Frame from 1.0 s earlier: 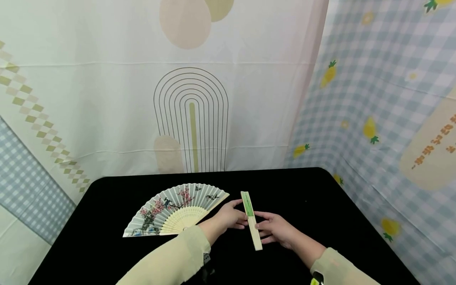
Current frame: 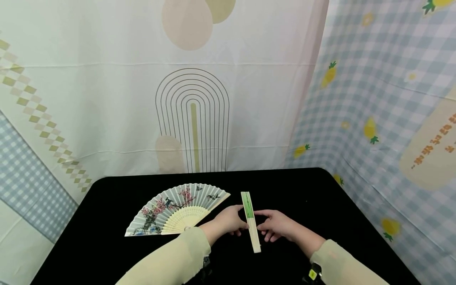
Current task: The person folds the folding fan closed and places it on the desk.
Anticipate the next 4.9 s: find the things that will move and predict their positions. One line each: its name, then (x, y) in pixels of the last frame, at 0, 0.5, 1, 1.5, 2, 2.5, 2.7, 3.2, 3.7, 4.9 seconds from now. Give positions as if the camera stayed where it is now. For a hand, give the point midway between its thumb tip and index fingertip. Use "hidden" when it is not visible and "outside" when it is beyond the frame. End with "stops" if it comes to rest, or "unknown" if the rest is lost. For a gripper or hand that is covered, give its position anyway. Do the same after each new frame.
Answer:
left hand: (248, 215) (248, 216) (249, 216) (245, 213) (230, 206) (204, 206) (195, 208) (177, 212) (169, 213) (144, 217)
right hand: (256, 219) (256, 220) (257, 220) (258, 213) (253, 205) (242, 199) (236, 200) (229, 204) (225, 204) (221, 193)

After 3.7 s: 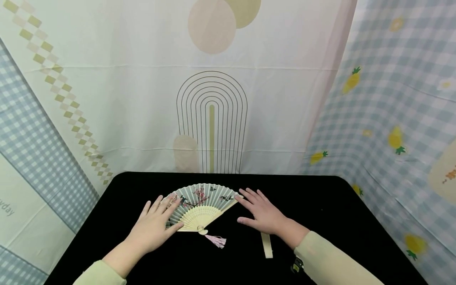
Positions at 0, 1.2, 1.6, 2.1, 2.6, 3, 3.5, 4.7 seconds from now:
left hand: (183, 211) (159, 213) (159, 213) unknown
right hand: (238, 206) (234, 195) stops

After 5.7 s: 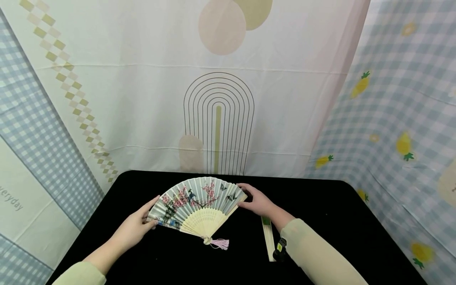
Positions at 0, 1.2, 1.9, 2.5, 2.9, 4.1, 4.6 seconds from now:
floral folding fan with pink tassel: (202, 207) (203, 206) (204, 200) (207, 198) (209, 199) (213, 207) (214, 208)
left hand: (161, 208) (160, 208) (159, 202) (161, 197) (165, 194) (177, 191) (181, 190)
right hand: (238, 193) (242, 190) (246, 186) (249, 185) (250, 184) (248, 188) (249, 189)

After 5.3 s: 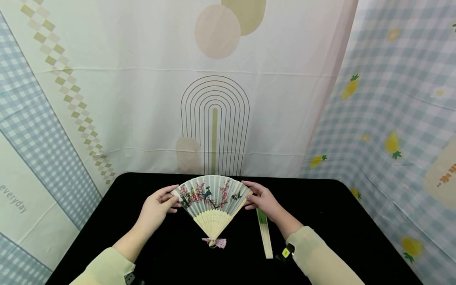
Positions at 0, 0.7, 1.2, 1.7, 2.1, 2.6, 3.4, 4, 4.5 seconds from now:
left hand: (180, 190) (174, 189) (176, 189) (178, 189) (179, 190) (183, 189) (187, 188) (190, 188) (192, 187)
right hand: (246, 188) (247, 184) (246, 182) (245, 182) (245, 181) (244, 182) (241, 184) (237, 184) (235, 185)

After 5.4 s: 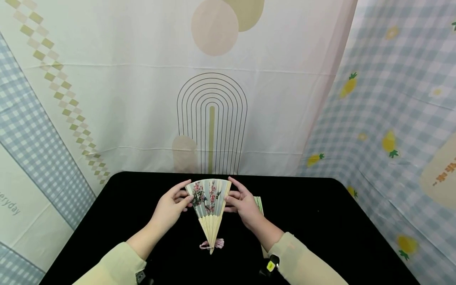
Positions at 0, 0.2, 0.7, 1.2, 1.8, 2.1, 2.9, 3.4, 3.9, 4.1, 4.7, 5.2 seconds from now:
left hand: (193, 187) (194, 187) (197, 188) (198, 189) (200, 189) (201, 189) (204, 189) (207, 189) stops
right hand: (229, 186) (228, 186) (228, 188) (226, 189) (224, 190) (224, 190) (221, 193) (218, 194) (218, 196) stops

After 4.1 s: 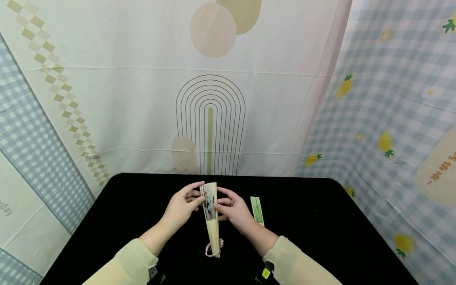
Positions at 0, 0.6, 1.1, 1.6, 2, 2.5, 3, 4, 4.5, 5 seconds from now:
floral folding fan with pink tassel: (212, 219) (211, 217) (211, 217) (209, 210) (209, 208) (210, 208) (209, 209) (211, 218) (211, 225) (210, 231)
left hand: (206, 189) (207, 189) (207, 188) (202, 181) (202, 178) (203, 181) (204, 182) (207, 196) (208, 207) (207, 214)
right hand: (216, 196) (215, 196) (215, 198) (215, 207) (215, 210) (215, 209) (214, 210) (215, 219) (216, 224) (214, 229)

